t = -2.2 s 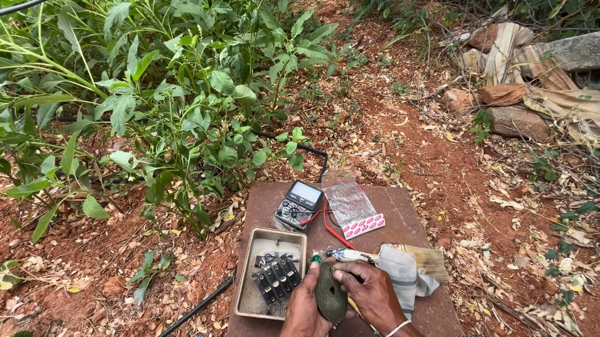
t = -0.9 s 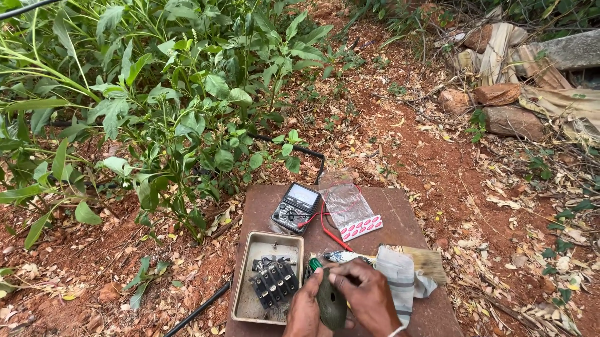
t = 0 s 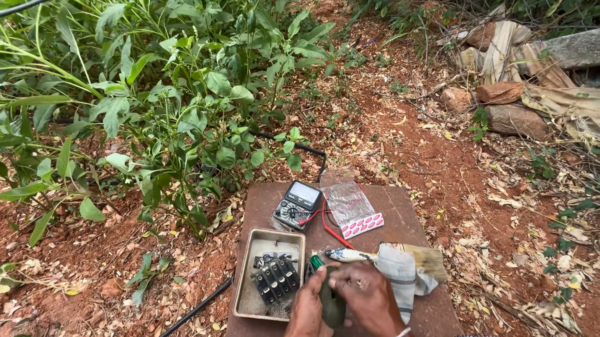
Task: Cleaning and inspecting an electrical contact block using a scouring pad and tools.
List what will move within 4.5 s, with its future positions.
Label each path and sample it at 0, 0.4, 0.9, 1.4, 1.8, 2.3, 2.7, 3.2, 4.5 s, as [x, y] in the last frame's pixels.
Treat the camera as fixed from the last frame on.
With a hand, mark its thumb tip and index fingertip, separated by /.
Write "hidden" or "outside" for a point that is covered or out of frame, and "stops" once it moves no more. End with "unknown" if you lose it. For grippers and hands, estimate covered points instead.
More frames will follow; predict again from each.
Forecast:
round dark green scouring pad: [331, 300] [326, 297] [330, 296] [325, 286] stops
left hand: [318, 270]/[340, 266] [311, 270]/[330, 264] [311, 266]/[333, 261] [308, 263]/[328, 262] [311, 266]/[327, 261] [310, 265]/[328, 261] [308, 264]/[328, 260] [308, 261]/[332, 255] [310, 266]/[334, 259]
right hand: [335, 284]/[333, 276] [329, 295]/[327, 286] [337, 285]/[332, 285] [363, 266]/[357, 270] [369, 286]/[366, 277] [363, 294]/[367, 278] [365, 269]/[375, 274] [330, 292]/[332, 282] [323, 298]/[325, 290]

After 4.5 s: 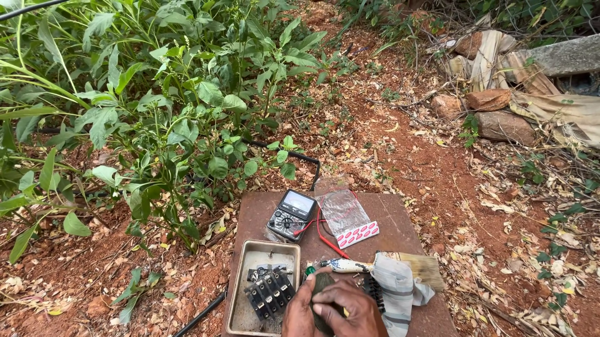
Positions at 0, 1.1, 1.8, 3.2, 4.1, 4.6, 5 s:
left hand: [304, 277]/[328, 269] [310, 279]/[330, 274] [310, 277]/[330, 271] [295, 274]/[311, 268] [296, 275]/[317, 277] stops
right hand: [318, 310]/[320, 302] [324, 314]/[323, 306] [331, 294]/[328, 283] [368, 281]/[361, 279] [367, 279]/[369, 276] [363, 291]/[367, 281] [364, 287]/[366, 279]

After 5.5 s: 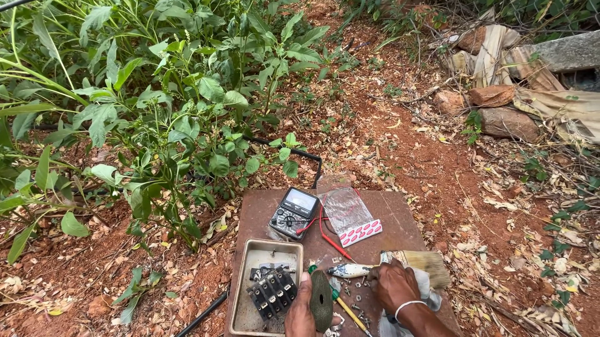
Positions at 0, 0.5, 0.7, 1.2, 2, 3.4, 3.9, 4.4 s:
right hand: [377, 283]/[375, 282] [376, 289]/[372, 279] [368, 283]/[371, 283] [335, 292]/[334, 282] [334, 288]/[332, 279] [329, 308]/[328, 300] [328, 310]/[326, 303] [327, 314]/[324, 307]

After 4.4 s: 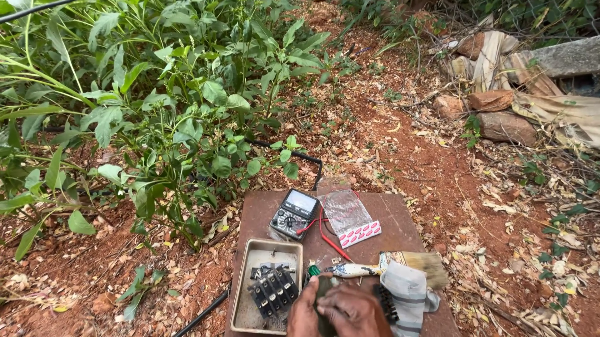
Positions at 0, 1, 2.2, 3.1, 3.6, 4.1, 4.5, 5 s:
round dark green scouring pad: [325, 303] [327, 301] [299, 287] [295, 286] [313, 298] [315, 307] [322, 303] [328, 292]
green-handled screwdriver with yellow shaft: [314, 271] [314, 271] [333, 283] [327, 280] [376, 315] stops
left hand: [307, 280]/[330, 275] [306, 276]/[332, 271] [278, 276]/[299, 271] [271, 271]/[292, 267] [297, 274]/[314, 277] [313, 297]/[315, 284] [311, 309]/[303, 284] [325, 314]/[316, 284]
right hand: [326, 312]/[323, 305] [343, 282]/[337, 281] [350, 298]/[349, 283] [330, 314]/[337, 301] [340, 307]/[330, 301] [367, 286]/[357, 271] [379, 286]/[369, 269] [382, 295]/[373, 276]

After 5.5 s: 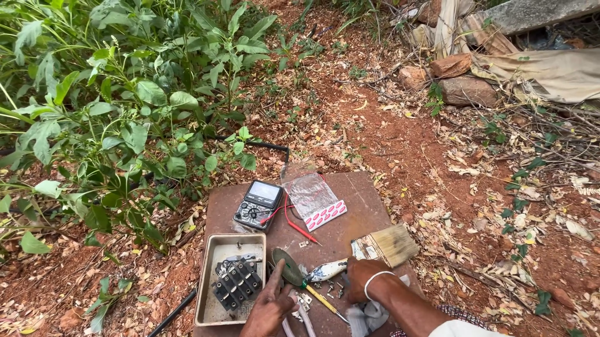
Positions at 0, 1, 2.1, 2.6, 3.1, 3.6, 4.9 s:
round dark green scouring pad: [288, 267] [298, 256] stops
black electrical contact block: [236, 284] [236, 284] [246, 275] [246, 266] [272, 277] [277, 276] [282, 280]
left hand: [294, 296]/[280, 264] [296, 303]/[291, 279] [245, 310]/[229, 257] [257, 289]/[222, 257] [278, 300]/[247, 265] [289, 296]/[251, 260] [300, 302]/[263, 270]
right hand: [352, 304]/[356, 263] [356, 270]/[351, 267] [333, 283]/[329, 278] [333, 283]/[330, 279] [316, 291]/[314, 287] [317, 290]/[318, 286] [301, 272]/[304, 281]

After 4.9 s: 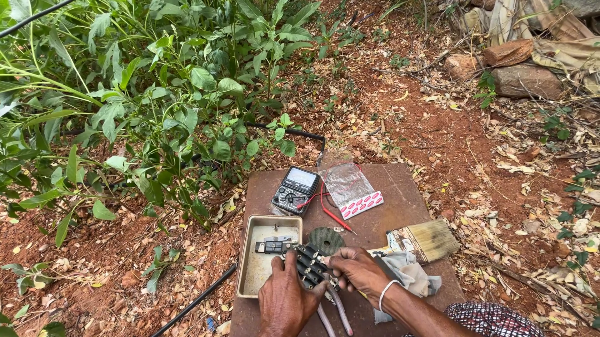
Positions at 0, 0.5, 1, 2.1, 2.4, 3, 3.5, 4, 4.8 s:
black electrical contact block: [310, 267] [312, 267] [314, 268] [315, 262] [326, 260] [304, 264] [304, 266] [311, 267] [312, 267]
small metal contact piece: [323, 259] [322, 260] [326, 262] hidden hidden [312, 248] [311, 249] [316, 249] [318, 248]
small metal contact piece: hidden hidden hidden hidden hidden hidden hidden [343, 249] [325, 257]
left hand: [327, 289]/[292, 254] [328, 288]/[293, 251] [332, 289]/[296, 257] [333, 276]/[296, 247] [307, 251]/[272, 235] [298, 252]/[302, 257] [299, 252]/[301, 259] [303, 253]/[297, 256] [309, 257]/[301, 256]
right hand: [329, 260]/[332, 269] [324, 260]/[332, 272] [328, 261]/[334, 270] [330, 244]/[319, 256] [341, 238]/[328, 248] [350, 284]/[340, 278] [345, 276]/[345, 278] [343, 250]/[342, 250] [335, 260]/[331, 233]

